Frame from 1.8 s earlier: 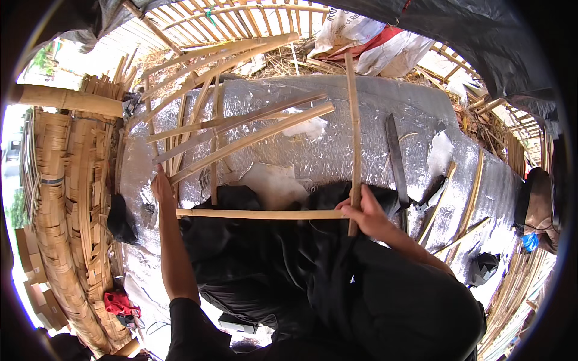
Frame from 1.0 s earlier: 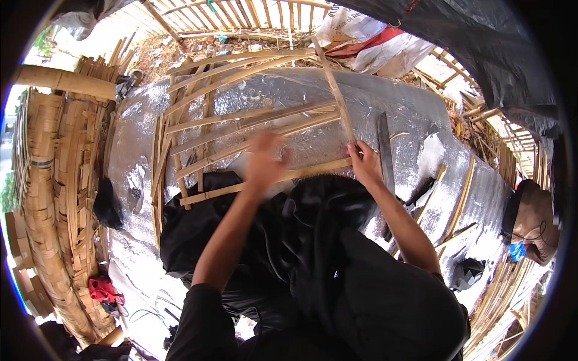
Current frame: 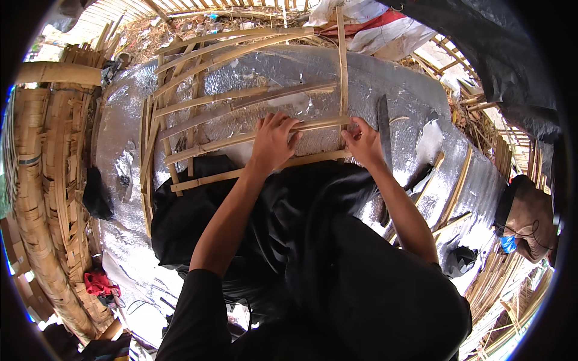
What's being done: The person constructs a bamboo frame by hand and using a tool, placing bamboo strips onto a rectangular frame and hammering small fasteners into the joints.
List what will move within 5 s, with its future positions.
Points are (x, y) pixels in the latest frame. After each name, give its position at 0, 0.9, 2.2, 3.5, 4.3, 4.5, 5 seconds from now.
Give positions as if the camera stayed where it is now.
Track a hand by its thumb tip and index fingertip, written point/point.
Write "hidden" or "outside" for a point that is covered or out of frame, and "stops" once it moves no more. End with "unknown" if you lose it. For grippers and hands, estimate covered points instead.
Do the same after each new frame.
slatted bamboo frame: (237, 105) (244, 103) (249, 116) (252, 118) (245, 115) (245, 116) (240, 112)
single bamboo strip: (344, 79) (337, 78) (328, 67) (329, 59) (313, 65) (313, 74) (313, 81)
left hand: (299, 137)/(297, 124) (307, 104)/(304, 84) (292, 83)/(289, 77) (295, 57)/(285, 46) (299, 111)/(294, 103) (305, 158)/(302, 147) (311, 159)/(309, 155)
right hand: (344, 132)/(348, 120) (337, 131)/(348, 120) (329, 139)/(337, 117) (330, 141)/(337, 116) (326, 137)/(344, 114) (326, 144)/(333, 137) (319, 130)/(328, 126)

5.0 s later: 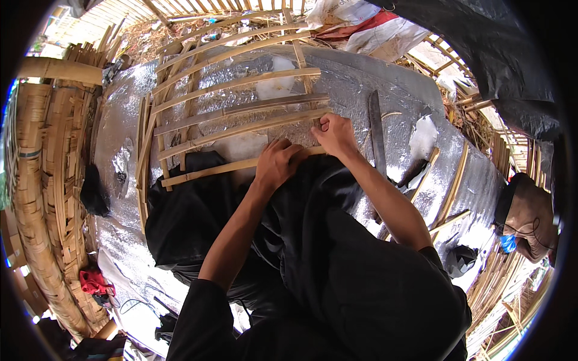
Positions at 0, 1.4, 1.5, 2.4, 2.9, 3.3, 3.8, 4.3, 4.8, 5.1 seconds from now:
left hand: (304, 155)/(302, 152) (307, 148)/(312, 147) (308, 148)/(313, 145) (318, 146)/(313, 143) (318, 146)/(313, 144) (317, 147)/(312, 141) (321, 150)/(320, 135) stops
right hand: (313, 128)/(322, 124) (342, 140)/(341, 135) (342, 140)/(341, 135) (333, 139)/(342, 141) (340, 128)/(348, 133) (338, 133)/(338, 133) (337, 143)/(337, 139) (330, 144)/(335, 144) stops

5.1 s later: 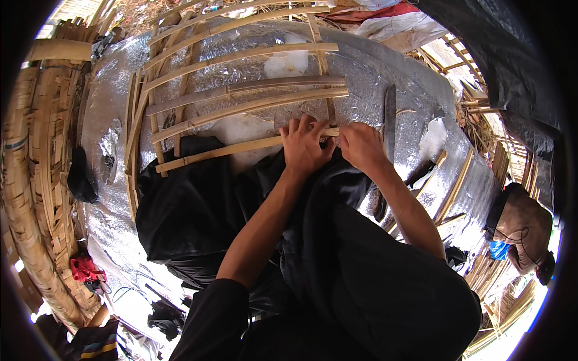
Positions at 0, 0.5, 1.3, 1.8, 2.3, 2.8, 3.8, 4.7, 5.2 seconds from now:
left hand: (331, 141)/(328, 123) (331, 140)/(329, 124) (328, 137)/(330, 130) (329, 137)/(333, 129) (336, 136)/(337, 127) (335, 137)/(338, 130) (332, 135)/(335, 132) (331, 139)/(330, 122) (330, 136)/(330, 122)

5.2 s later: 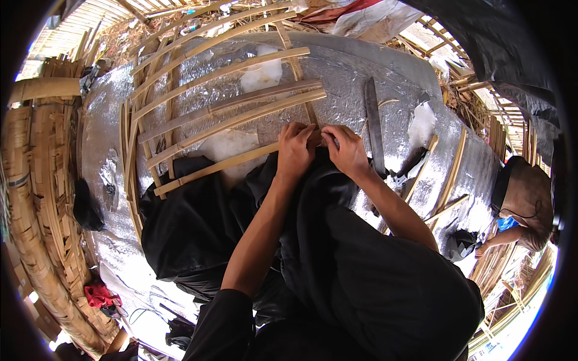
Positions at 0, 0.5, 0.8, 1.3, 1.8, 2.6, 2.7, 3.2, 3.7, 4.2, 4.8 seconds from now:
black claw hammer: (410, 162) (410, 162) (410, 162) (410, 162) (410, 162) (410, 162) (410, 162) (410, 162) (410, 162) (411, 166) (391, 146)
right hand: (325, 135)/(326, 130) (325, 136)/(325, 131) (325, 137)/(324, 130) (326, 134)/(324, 129) (325, 132)/(324, 129) (328, 132)/(329, 130) (328, 132)/(329, 129) (326, 132)/(327, 129) (365, 136)/(361, 128) (409, 181)/(406, 173) (389, 150)/(383, 152)

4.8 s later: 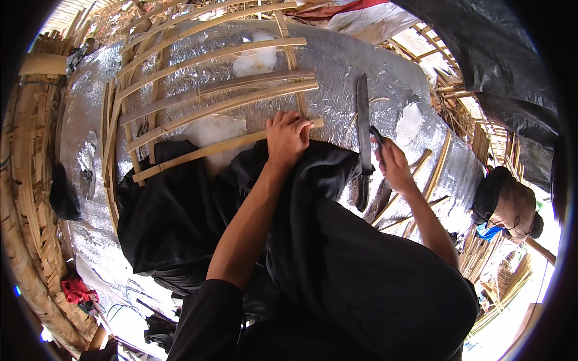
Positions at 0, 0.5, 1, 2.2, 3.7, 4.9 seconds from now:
black claw hammer: (380, 143) (350, 129) (340, 134) (387, 152) (412, 141) (412, 141)
machete: (364, 134) (364, 134) (364, 134) (364, 134) (363, 110) (363, 95)
left hand: (309, 127)/(309, 126) (309, 126)/(309, 125) (310, 125)/(309, 124) (305, 129)/(302, 116) (302, 124)/(294, 116) (299, 121)/(293, 112)
right hand: (378, 146)/(371, 148) (334, 140)/(345, 133) (329, 138)/(338, 128) (367, 162)/(374, 156) (349, 119)/(353, 119) (327, 127)/(322, 106)

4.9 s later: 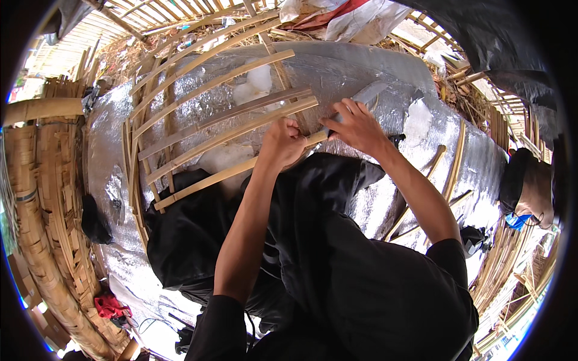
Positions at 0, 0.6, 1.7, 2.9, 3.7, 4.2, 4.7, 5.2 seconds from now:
black claw hammer: (396, 143) (396, 143) (396, 143) (395, 161) (326, 151) (302, 154) (291, 152) (289, 141)
machete: (355, 105) (376, 139) (328, 138) stops
left hand: (303, 138)/(297, 130) (301, 133)/(294, 122) (309, 145)/(302, 127) (316, 143)/(304, 129) (307, 144)/(303, 129) (303, 138)/(304, 129) stops
right hand: (332, 139)/(324, 120) (327, 142)/(328, 121) (310, 133)/(307, 124) (393, 161)/(403, 154) (341, 156)/(345, 137) (335, 148)/(341, 135) (334, 149)/(341, 133) (330, 140)/(340, 129)

